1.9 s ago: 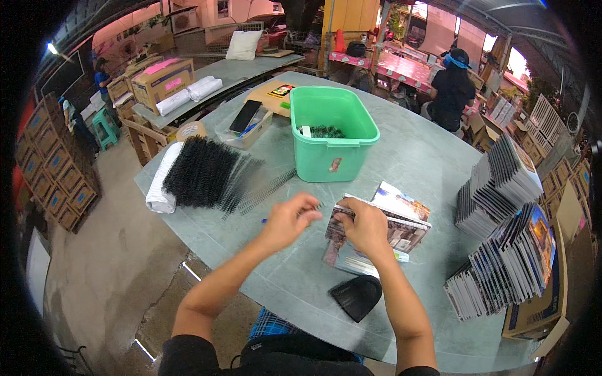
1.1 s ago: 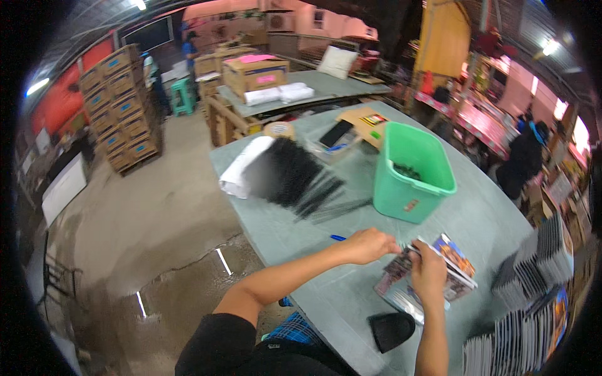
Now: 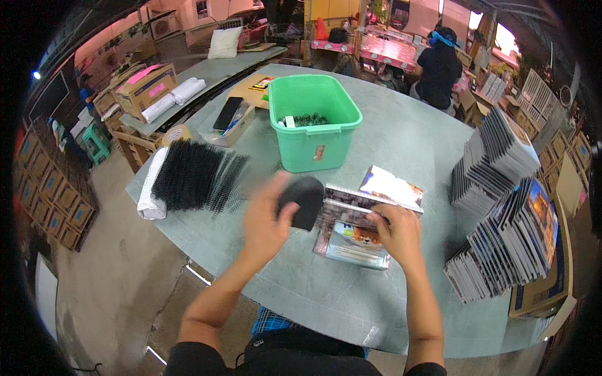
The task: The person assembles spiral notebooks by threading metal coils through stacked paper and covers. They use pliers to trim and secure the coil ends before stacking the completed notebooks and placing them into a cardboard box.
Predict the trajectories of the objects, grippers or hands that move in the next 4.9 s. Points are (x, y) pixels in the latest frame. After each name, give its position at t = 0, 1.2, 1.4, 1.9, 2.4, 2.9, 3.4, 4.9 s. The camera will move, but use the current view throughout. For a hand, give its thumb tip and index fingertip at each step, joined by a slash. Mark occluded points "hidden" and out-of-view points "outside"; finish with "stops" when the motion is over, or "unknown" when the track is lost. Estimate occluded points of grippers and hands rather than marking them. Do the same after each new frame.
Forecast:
black rubber pad: (303, 201) (326, 227) (331, 247) (346, 251) (360, 260) (352, 293) stops
blue-handled pliers: (266, 220) (266, 220) (266, 220) (266, 220) (266, 220) (266, 220) (266, 220) (283, 225)
notebook with blue and sepia covers: (360, 217) (357, 217) (352, 212) (347, 211) (346, 212) (345, 220) (343, 219) (349, 213)
black spiral coil: hidden (308, 193) (325, 188) (345, 196) (350, 200) (346, 206) (347, 210) (344, 195)
left hand: (301, 218)/(297, 191) (314, 217)/(319, 199) (330, 222)/(337, 207) (347, 221)/(356, 207) (364, 232)/(372, 218) (367, 247)/(369, 229) (389, 233)/(394, 217) (275, 236)/(275, 215)
right hand: (372, 216)/(377, 215) (372, 222)/(375, 213) (382, 224)/(383, 216) (386, 223)/(383, 218) (403, 217)/(382, 216) (384, 226)/(382, 217) (385, 226)/(381, 219) (311, 197)/(312, 178)

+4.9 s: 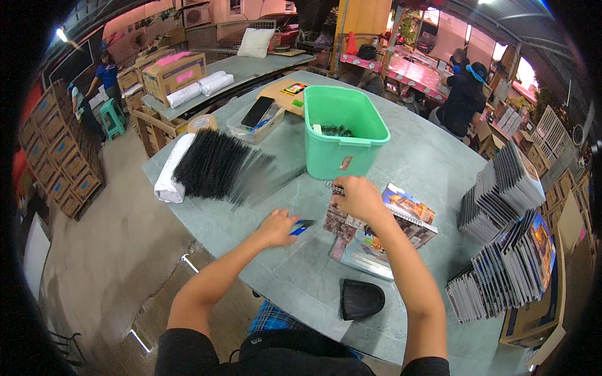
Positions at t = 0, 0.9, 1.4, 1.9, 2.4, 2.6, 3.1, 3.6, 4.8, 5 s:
blue-handled pliers: (300, 227) (320, 201) (321, 201) (295, 222) (306, 224) (304, 224) (307, 224) (285, 216) stops
notebook with blue and sepia covers: (367, 224) (366, 224) (366, 226) (374, 224) (575, 150) (567, 189) (541, 241) stops
notebook with blue and sepia covers: (414, 230) (414, 230) (414, 230) (414, 230) (414, 230) (414, 230) (414, 230) (414, 230) (392, 228) (392, 227)
black spiral coil: (367, 205) (369, 209) (373, 214) (381, 208) (577, 135) (570, 177) (550, 233) hidden hidden hidden
black spiral coil: hidden hidden hidden hidden hidden hidden hidden (267, 177) (327, 196) (331, 197)
left hand: (291, 237)/(294, 217) (321, 212)/(310, 209) (323, 217)/(312, 212) (292, 232)/(289, 218) (294, 228)/(292, 213) (293, 230)/(292, 214) (291, 230)/(290, 214) (260, 203)/(254, 197) (338, 204)/(341, 191) (343, 206)/(345, 195)
right hand: (336, 203)/(339, 185) (335, 200)/(323, 191) (335, 200)/(337, 190) (367, 221)/(379, 187) (582, 181)/(585, 164) (577, 232)/(578, 219) (551, 268)/(552, 260) (567, 263)/(569, 252) (351, 209)/(361, 204) (349, 209)/(360, 206)

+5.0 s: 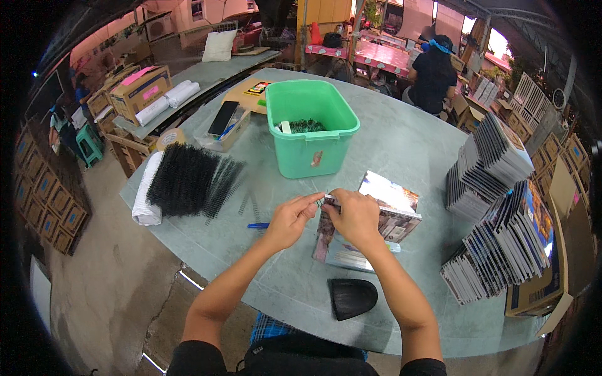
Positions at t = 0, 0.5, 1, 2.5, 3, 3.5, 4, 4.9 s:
black rubber pad: (353, 298) (353, 298) (353, 298) (326, 208) (343, 204) (331, 278) (357, 231) (366, 250)
notebook with blue and sepia covers: (372, 223) (370, 221) (365, 221) (375, 224) (381, 225) (367, 226) (390, 226) (392, 222)
black spiral coil: (303, 199) (303, 198) (301, 195) hidden hidden (305, 203) (341, 198) (359, 208)
left hand: (317, 207)/(318, 195) (320, 203)/(320, 190) (311, 203)/(312, 194) (310, 211)/(313, 193) (327, 198)/(329, 176) (327, 260)/(340, 247) (348, 225)/(355, 206) (359, 233)/(367, 218)
right hand: (325, 208)/(336, 203) (328, 205)/(331, 198) (330, 203)/(334, 194) (371, 220)/(372, 219) (371, 219)/(373, 217) (357, 216)/(359, 206) (391, 227)/(388, 223) (402, 225)/(387, 221)

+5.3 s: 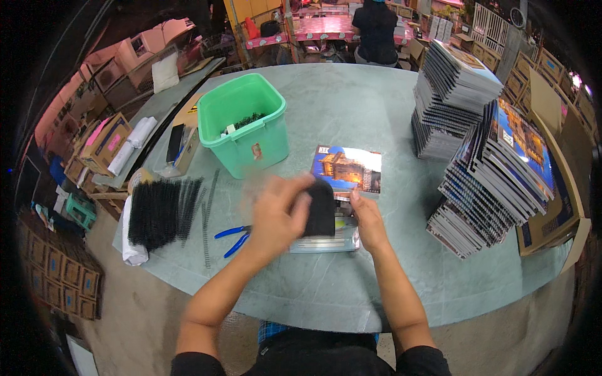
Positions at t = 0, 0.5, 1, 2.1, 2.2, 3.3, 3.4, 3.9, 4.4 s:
black rubber pad: (317, 209) (340, 269) (336, 281) stops
blue-handled pliers: (234, 238) (234, 238) (234, 238) (243, 233) (247, 235) (237, 233) (238, 231) (243, 226) (248, 229)
notebook with blue and sepia covers: (325, 207) (307, 205) (299, 212) (300, 199) (305, 197) (307, 214) (307, 214) (300, 199) (353, 103)
black spiral coil: (299, 193) (302, 196) (284, 204) (288, 182) (292, 179) (305, 199) (305, 200) (293, 180) (354, 59)
left hand: (304, 200)/(305, 180) (340, 263)/(339, 233) (333, 209)/(331, 192) (240, 250)/(243, 231) (248, 247)/(249, 229) (241, 216)/(271, 228) (244, 218)/(268, 228) (253, 218)/(260, 223) (256, 237)/(242, 221)
right hand: (354, 192)/(333, 196) (336, 204)/(330, 199) (343, 206)/(339, 198) (312, 190)/(306, 167) (291, 187)/(284, 171) (261, 196)/(266, 188) (260, 197)/(266, 189) (242, 131)/(236, 103) (381, 110)/(386, 88)

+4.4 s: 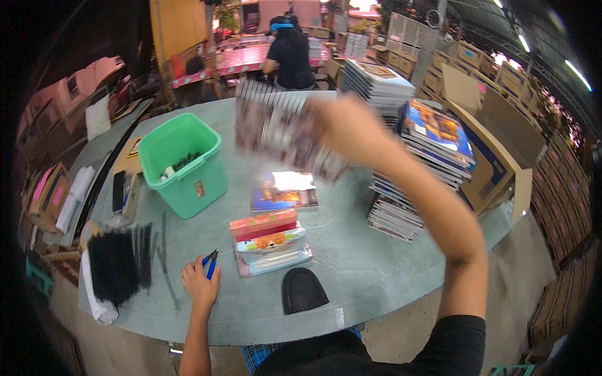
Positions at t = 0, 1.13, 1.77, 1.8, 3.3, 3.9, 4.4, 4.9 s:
notebook with blue and sepia covers: (290, 130) (444, 131) stops
notebook with blue and sepia covers: (284, 192) (284, 192) (286, 188) (286, 188) (293, 190) (283, 171) (241, 158) (260, 217)
notebook with blue and sepia covers: hidden hidden hidden hidden hidden hidden (250, 202) (258, 228)
left hand: (218, 270)/(201, 258) (223, 275)/(205, 263) (222, 279)/(204, 266) (222, 279)/(204, 267) (236, 270)/(230, 263) (237, 269)/(231, 260) (227, 211)/(215, 191) (243, 246)/(233, 233)
right hand: (312, 132)/(315, 113) (324, 158)/(322, 146) (301, 206)/(292, 196) (300, 204)/(291, 194) (308, 223)/(294, 210) (305, 184)/(307, 180) (288, 177)/(276, 168) (310, 207)/(300, 171)

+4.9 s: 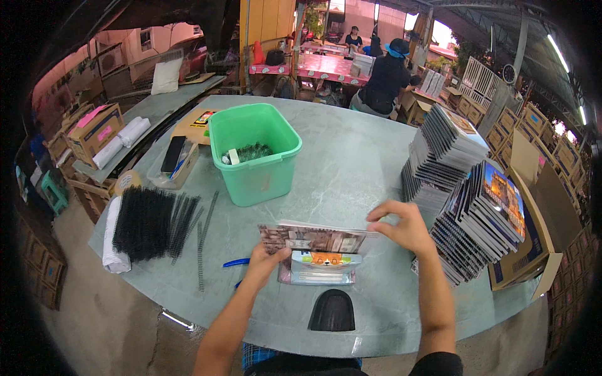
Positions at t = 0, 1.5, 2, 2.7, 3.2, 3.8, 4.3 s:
notebook with blue and sepia covers: (320, 230) (333, 235) (340, 233) stops
notebook with blue and sepia covers: (313, 241) (328, 243) (334, 254) (325, 245) (324, 244) (325, 243) (328, 240)
black spiral coil: (200, 258) (217, 244) (182, 248) (226, 264) (251, 238) (253, 234) (259, 234)
left hand: (290, 252)/(282, 236) (206, 270)/(197, 258) (177, 228)/(173, 220) (271, 240)/(268, 232) (260, 246)/(259, 240) (268, 240)/(263, 234) (280, 251)/(274, 245)
right hand: (371, 237)/(374, 200) (294, 242)/(288, 224) (288, 264)/(293, 252) (281, 243)/(281, 232) (274, 236)/(276, 228) (290, 238)/(288, 231) (280, 234)/(283, 223)

